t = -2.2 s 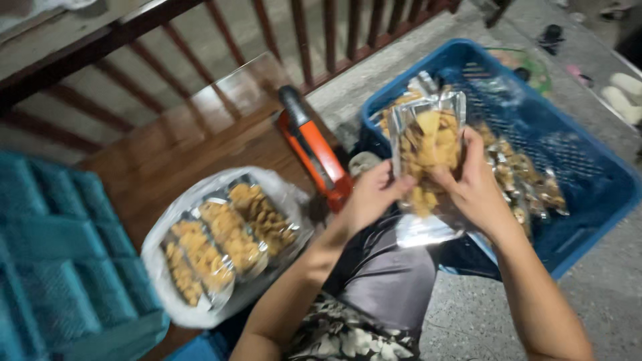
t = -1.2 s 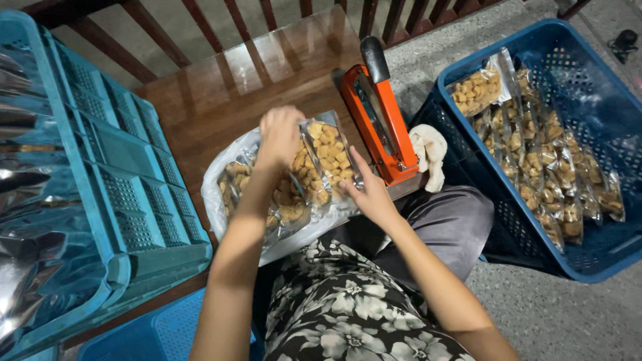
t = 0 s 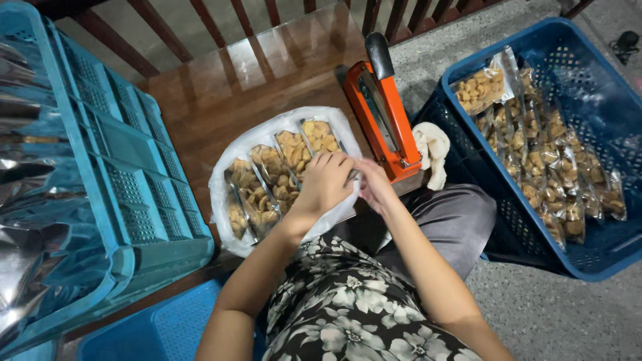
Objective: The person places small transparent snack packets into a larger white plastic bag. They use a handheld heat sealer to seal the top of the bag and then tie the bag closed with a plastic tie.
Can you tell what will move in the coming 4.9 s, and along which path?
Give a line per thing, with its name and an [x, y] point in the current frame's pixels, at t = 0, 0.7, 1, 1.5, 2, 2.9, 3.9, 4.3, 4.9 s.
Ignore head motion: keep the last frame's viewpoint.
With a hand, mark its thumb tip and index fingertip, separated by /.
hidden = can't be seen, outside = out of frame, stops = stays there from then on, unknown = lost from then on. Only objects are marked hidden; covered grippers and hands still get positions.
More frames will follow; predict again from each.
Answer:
white plastic bag: [286, 180] [285, 184] [285, 184] [285, 184] [285, 184] [295, 174] [288, 185] [286, 181] [273, 185]
clear snack packet: [483, 86] [483, 86] [503, 76] [512, 84] [438, 180] [217, 193] [220, 215] [220, 218] [218, 206]
left hand: [352, 183]/[353, 163] [399, 140]/[395, 137] [489, 106]/[489, 89] [493, 117]/[478, 84] [389, 157]/[435, 133] [200, 178]/[203, 184] [189, 192]/[188, 197] [190, 182]/[179, 181] [415, 134]/[418, 128]
right hand: [357, 161]/[353, 159] [502, 120]/[499, 116] [474, 116]/[471, 120] [500, 111]/[490, 108] [466, 161]/[444, 151] [201, 235]/[199, 188] [206, 217]/[208, 175] [204, 209]/[205, 170] [483, 131]/[480, 121]

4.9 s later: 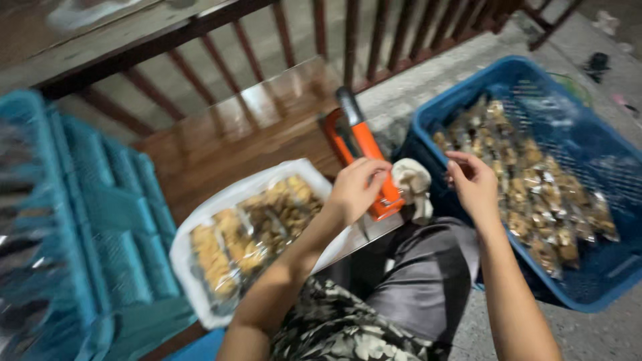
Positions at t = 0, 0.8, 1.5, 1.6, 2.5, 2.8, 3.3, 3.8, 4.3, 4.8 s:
clear snack packet: hidden [430, 153] [412, 146] [365, 169] [242, 233] [244, 231] [230, 238] stops
clear snack packet: hidden hidden hidden hidden hidden hidden hidden [435, 161] [456, 147] [354, 183]
left hand: [382, 176]/[385, 170] [429, 136]/[428, 132] [395, 103]/[409, 91] [335, 122]/[339, 111] [235, 243]/[218, 230] [233, 230]/[221, 219] [463, 153]/[465, 148] [441, 149]/[437, 139] [455, 133]/[466, 131] [321, 140]/[321, 124]
right hand: [450, 166]/[446, 156] [440, 158]/[442, 151] [416, 175]/[449, 128] [373, 206]/[397, 153] [235, 264]/[225, 237] [398, 181]/[392, 169] [458, 179]/[460, 171] [449, 185]/[459, 171] [486, 163]/[478, 144] [379, 224]/[381, 182]

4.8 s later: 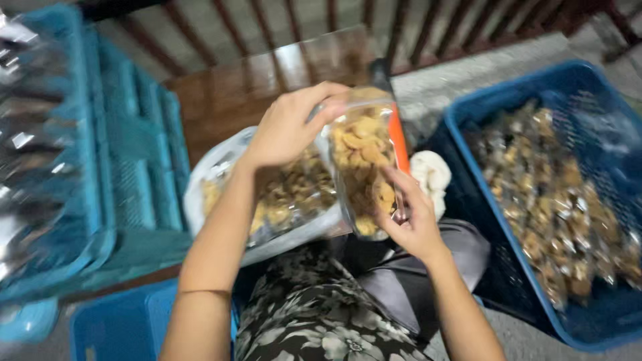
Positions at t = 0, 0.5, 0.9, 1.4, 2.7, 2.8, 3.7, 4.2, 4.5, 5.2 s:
clear snack packet: [363, 165] [272, 187] [266, 191] [266, 191] [253, 188] stops
clear snack packet: hidden hidden hidden hidden [474, 201] [485, 200] [309, 185] [289, 168] [295, 166] [283, 178]
left hand: [335, 112]/[340, 96] [249, 185]/[242, 172] [248, 184]/[237, 169] [257, 184]/[248, 162] [482, 176]/[479, 175] [489, 170]/[487, 169] [267, 196]/[261, 165] [273, 196]/[272, 168] [284, 192]/[287, 166] [489, 226]/[491, 216]
right hand: [378, 212]/[389, 170] [259, 214]/[263, 179] [259, 220]/[264, 184] [369, 184]/[375, 162] [485, 218]/[498, 203] [494, 214]/[506, 192] [305, 211]/[312, 182] [274, 204]/[286, 170] [354, 185]/[361, 166] [492, 256]/[500, 249]

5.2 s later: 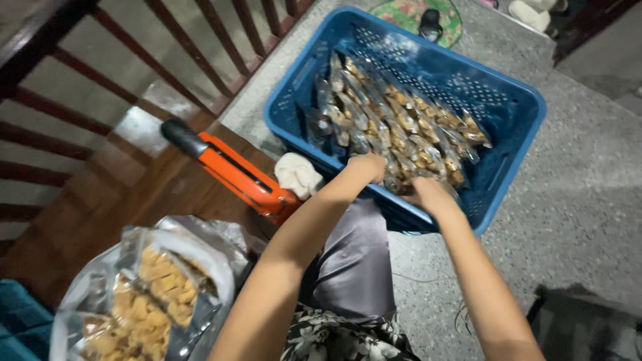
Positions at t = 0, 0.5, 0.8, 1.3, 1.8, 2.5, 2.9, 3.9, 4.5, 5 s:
white plastic bag: [145, 299] [145, 299] [145, 299] [145, 299] [145, 299] [145, 299] [168, 317] [154, 318] [149, 321] [147, 320]
clear snack packet: [396, 186] [394, 184] [391, 185] [353, 175] [208, 293] [178, 280] [187, 280] [179, 267] stops
left hand: [380, 179]/[379, 169] [372, 174]/[372, 168] [369, 175]/[371, 167] [313, 166]/[329, 151] [169, 269]/[167, 258] [110, 239]/[120, 222] [158, 220]/[164, 219] [208, 325]/[187, 295] [203, 335]/[196, 302] [304, 248]/[310, 235]
right hand: [401, 200]/[404, 189] [403, 199]/[407, 179] [407, 198]/[393, 179] [358, 209]/[373, 152] [220, 309]/[209, 265] [195, 279]/[201, 255] [211, 272]/[209, 259] [222, 256]/[228, 253] [225, 260]/[220, 252] [424, 194]/[416, 186]

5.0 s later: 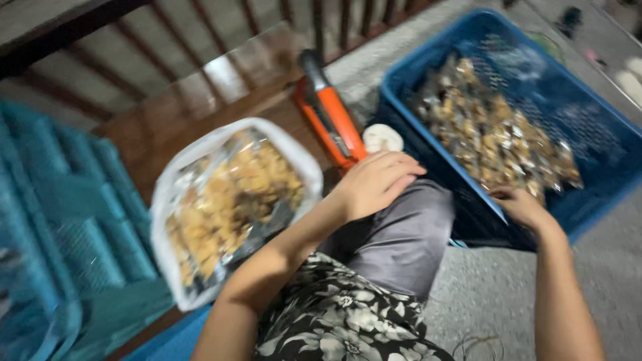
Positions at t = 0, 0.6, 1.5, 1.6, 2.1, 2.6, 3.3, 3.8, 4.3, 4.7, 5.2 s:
clear snack packet: hidden [473, 199] [500, 177] [486, 165] [254, 227] [179, 247] [180, 255] [170, 246] stops
clear snack packet: hidden hidden hidden hidden hidden hidden hidden hidden [518, 202] [499, 209] [539, 179]
left hand: [408, 181]/[417, 173] [461, 186]/[458, 184] [489, 157]/[492, 147] [462, 146]/[463, 133] [152, 220]/[122, 209] [133, 245]/[138, 249] [132, 248]/[130, 251] [283, 203]/[284, 194] [506, 184]/[507, 185] [479, 205]/[479, 201] [517, 162]/[545, 159]
right hand: [492, 200]/[485, 191] [475, 210]/[476, 195] [509, 206]/[527, 151] [477, 220]/[520, 145] [234, 254]/[218, 223] [137, 267]/[130, 238] [158, 280]/[143, 234] [423, 166]/[426, 149] [514, 220]/[521, 212] [507, 225]/[511, 224] [563, 193]/[560, 182]

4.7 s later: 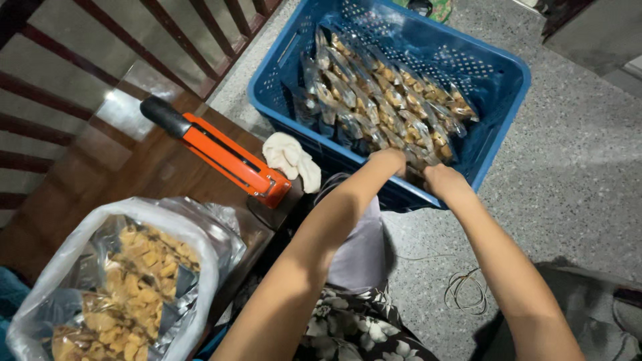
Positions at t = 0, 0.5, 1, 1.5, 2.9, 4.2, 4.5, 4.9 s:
clear snack packet: [416, 172] [404, 160] [212, 278] [58, 348] [61, 331] [61, 331] [61, 331] [64, 338]
clear snack packet: hidden hidden hidden hidden hidden [245, 98] [103, 233] [100, 309]
left hand: [398, 175]/[398, 169] [382, 148]/[403, 138] [165, 275]/[165, 266] outside [250, 169]/[250, 159] [246, 114]/[238, 106] [158, 322]/[130, 315] [83, 349]/[14, 350]
right hand: [428, 185]/[432, 182] [427, 169]/[424, 156] [286, 217]/[259, 214] [99, 333]/[93, 306] [299, 123]/[294, 115] [290, 136]/[291, 111] [169, 214]/[157, 189] [127, 311]/[102, 271]

